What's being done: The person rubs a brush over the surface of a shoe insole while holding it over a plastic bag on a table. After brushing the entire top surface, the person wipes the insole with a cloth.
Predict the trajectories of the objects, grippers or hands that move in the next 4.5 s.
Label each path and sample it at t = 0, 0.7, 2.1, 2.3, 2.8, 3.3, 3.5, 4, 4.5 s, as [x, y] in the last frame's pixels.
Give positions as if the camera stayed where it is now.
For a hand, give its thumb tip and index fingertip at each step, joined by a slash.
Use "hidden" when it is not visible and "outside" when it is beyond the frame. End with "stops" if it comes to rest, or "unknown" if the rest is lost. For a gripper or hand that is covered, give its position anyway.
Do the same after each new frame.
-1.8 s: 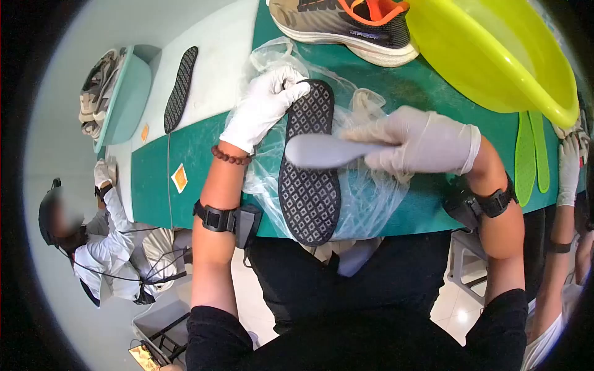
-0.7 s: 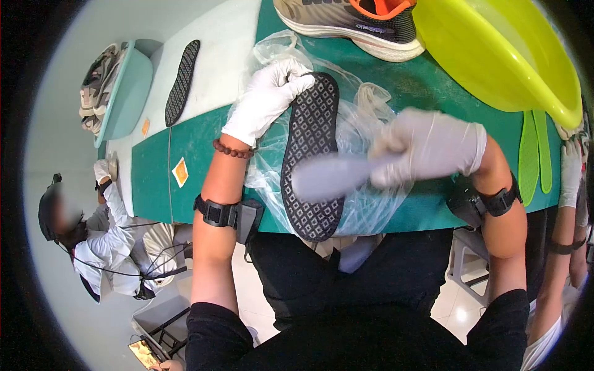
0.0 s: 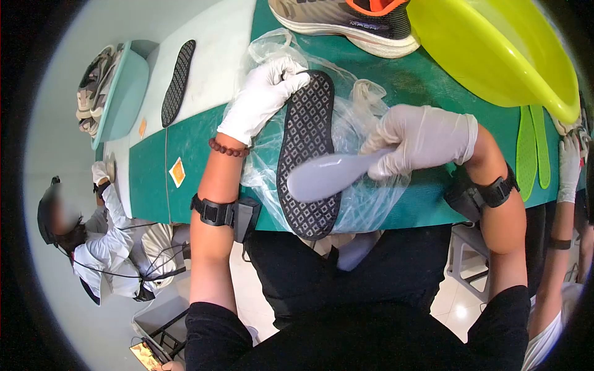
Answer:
pale lavender plastic brush: [336, 173] [333, 187] [332, 137] [331, 183] [336, 90] [325, 134] [329, 124] [331, 122] [328, 174]
left hand: [308, 78]/[299, 82] [306, 78]/[298, 81] [303, 74]/[306, 73] [300, 75]/[303, 76] [299, 72]/[305, 73] [299, 72]/[305, 75] [300, 73]/[304, 76] [297, 67]/[303, 70] [302, 74]/[301, 73]
right hand: [377, 176]/[366, 162] [376, 187]/[354, 165] [371, 146]/[366, 137] [369, 181]/[365, 170] [366, 103]/[363, 101] [361, 141]/[353, 133] [363, 139]/[360, 133] [363, 123]/[369, 134] [360, 161]/[375, 163]

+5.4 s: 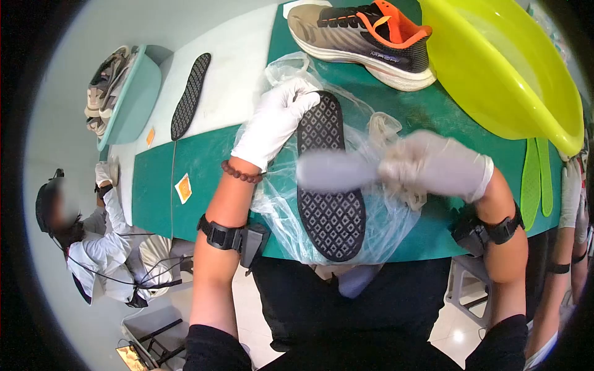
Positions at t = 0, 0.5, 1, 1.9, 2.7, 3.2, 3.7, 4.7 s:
pale lavender plastic brush: [346, 171] [343, 176] [349, 217] [348, 202] [343, 168] [357, 210] [348, 149] [351, 224]
right hand: [378, 174]/[391, 189] [376, 171]/[391, 186] [380, 211]/[395, 212] [382, 197]/[399, 207] [377, 162]/[386, 173] [387, 187]/[398, 195] [383, 155]/[392, 163] [383, 203]/[363, 191]

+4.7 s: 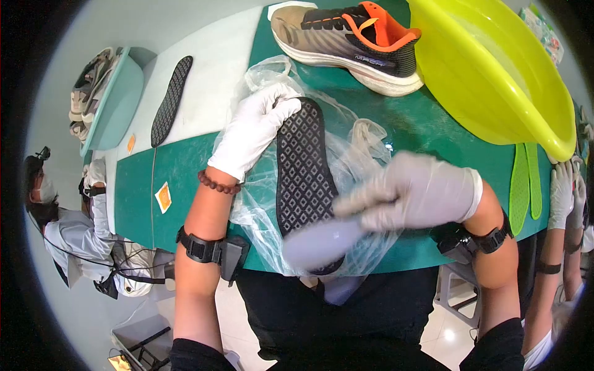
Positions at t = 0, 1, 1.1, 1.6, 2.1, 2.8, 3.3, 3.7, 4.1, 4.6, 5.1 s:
pale lavender plastic brush: [331, 239] [326, 189] [331, 162] [328, 201] [331, 190] [330, 189] [326, 186] [326, 155] [324, 177] [324, 201] [327, 208]
right hand: [365, 218]/[344, 205] [357, 191]/[331, 167] [367, 173]/[350, 153] [366, 204]/[342, 178] [368, 199]/[352, 176] [372, 193]/[348, 170] [368, 190]/[348, 167] [368, 181]/[347, 157] [367, 191]/[348, 169] [366, 199]/[346, 180] [369, 208]/[343, 186]

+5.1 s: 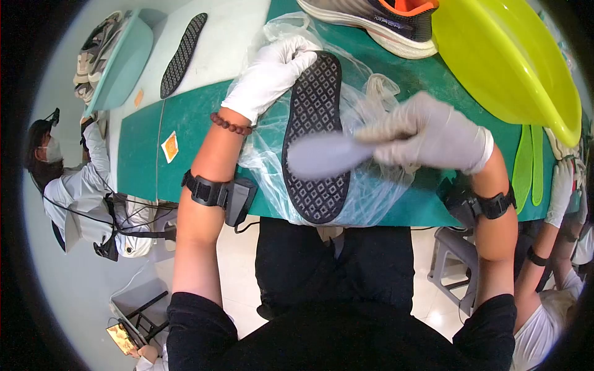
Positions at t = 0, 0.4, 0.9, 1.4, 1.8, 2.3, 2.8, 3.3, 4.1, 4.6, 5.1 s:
pale lavender plastic brush: [338, 152] [336, 157] [339, 102] [334, 158] [333, 140] [333, 151] [333, 138] [334, 168] [336, 142] [339, 185] [339, 141]
right hand: [378, 156]/[355, 133] [377, 155]/[357, 132] [376, 125]/[360, 104] [376, 157]/[353, 141] [375, 143]/[354, 125] [377, 156]/[357, 136] [376, 138]/[356, 123] [379, 168]/[357, 153] [380, 145]/[363, 128] [387, 180]/[373, 170] [383, 138]/[367, 131]

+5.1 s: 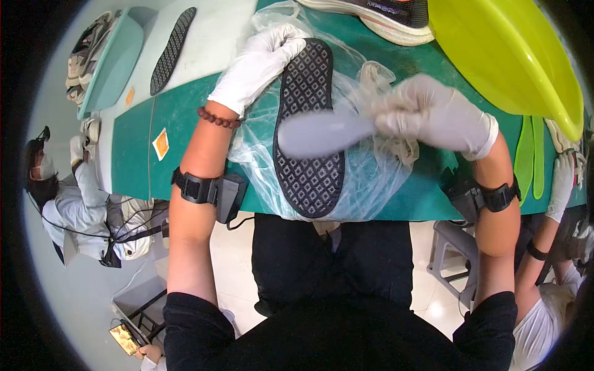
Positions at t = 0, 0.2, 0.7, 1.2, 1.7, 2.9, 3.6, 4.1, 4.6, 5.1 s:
pale lavender plastic brush: [329, 132] [325, 147] [325, 149] [331, 120] [328, 140] [337, 65] [329, 106] [338, 112] [330, 157] [336, 122]
right hand: [376, 128]/[360, 121] [371, 135]/[360, 130] [378, 144]/[364, 134] [378, 137]/[355, 113] [375, 140]/[352, 120] [382, 84]/[358, 62] [380, 138]/[336, 98] [379, 134]/[347, 96] [376, 165]/[347, 139] [384, 145]/[347, 106]

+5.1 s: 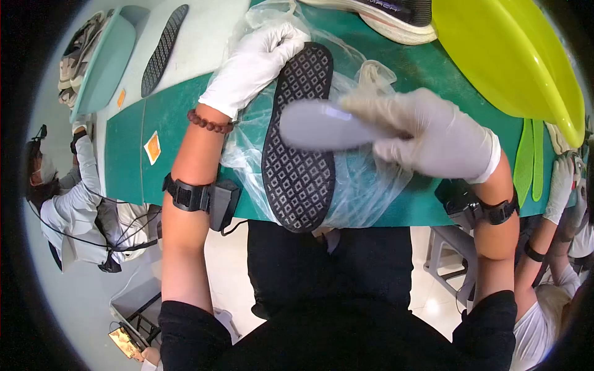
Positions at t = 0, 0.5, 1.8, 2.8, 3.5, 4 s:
pale lavender plastic brush: [334, 127] [325, 163] [331, 150] [329, 143] [330, 159] [326, 141]
right hand: [384, 151]/[346, 110] [369, 171]/[325, 138] [373, 158]/[335, 127] [378, 158]/[333, 130] [375, 164]/[338, 146] [374, 148]/[340, 127]

